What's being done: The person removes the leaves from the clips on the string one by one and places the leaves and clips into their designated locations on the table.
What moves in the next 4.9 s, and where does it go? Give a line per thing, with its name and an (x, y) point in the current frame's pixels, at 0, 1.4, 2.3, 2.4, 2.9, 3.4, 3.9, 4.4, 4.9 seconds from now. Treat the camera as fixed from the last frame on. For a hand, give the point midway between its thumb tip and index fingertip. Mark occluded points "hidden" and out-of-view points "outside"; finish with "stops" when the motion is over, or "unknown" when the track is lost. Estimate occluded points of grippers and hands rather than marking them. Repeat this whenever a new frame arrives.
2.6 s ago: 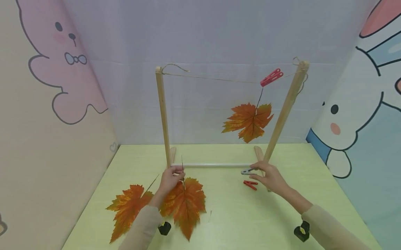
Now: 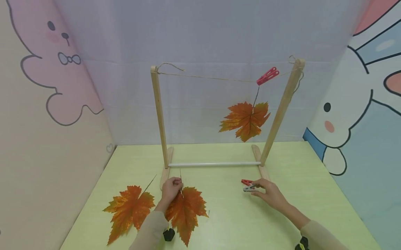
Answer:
left hand: (181, 183) (183, 179) (194, 168) (196, 164) (205, 151) (211, 142) (216, 134) (216, 130) (220, 120)
right hand: (251, 189) (252, 195) (251, 195) (251, 195) (253, 191) (257, 169) (257, 153) (259, 139) (261, 125)

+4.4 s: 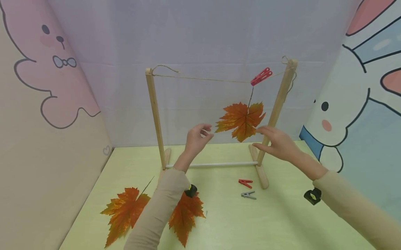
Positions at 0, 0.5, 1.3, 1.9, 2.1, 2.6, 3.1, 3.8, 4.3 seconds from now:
left hand: (212, 131) (216, 121) (231, 104) (244, 97) (249, 98) (252, 94) (253, 97) stops
right hand: (254, 139) (256, 125) (251, 96) (251, 80) (253, 78) (261, 74) (261, 74) (264, 72) (265, 74)

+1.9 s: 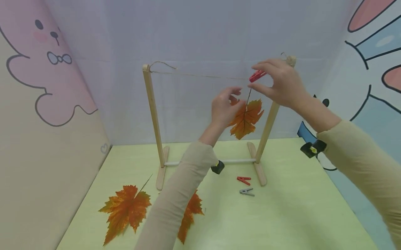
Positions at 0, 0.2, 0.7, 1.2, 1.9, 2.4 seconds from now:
left hand: (243, 94) (248, 95) (251, 91) (252, 95) stops
right hand: (251, 77) (253, 76) (261, 71) (261, 71) (264, 69) (265, 71)

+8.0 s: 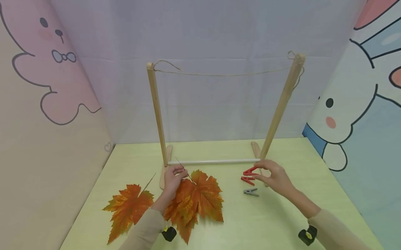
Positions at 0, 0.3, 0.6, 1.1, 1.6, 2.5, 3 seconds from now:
red clothespin with looped handles: (251, 172) (250, 178) (251, 180) (250, 187) (252, 193) (252, 200) (251, 203)
left hand: (184, 170) (182, 175) (181, 176) (182, 175) (181, 176) (177, 174) (168, 180)
right hand: (253, 173) (253, 178) (253, 181) (252, 187) (254, 193) (253, 199) (252, 202)

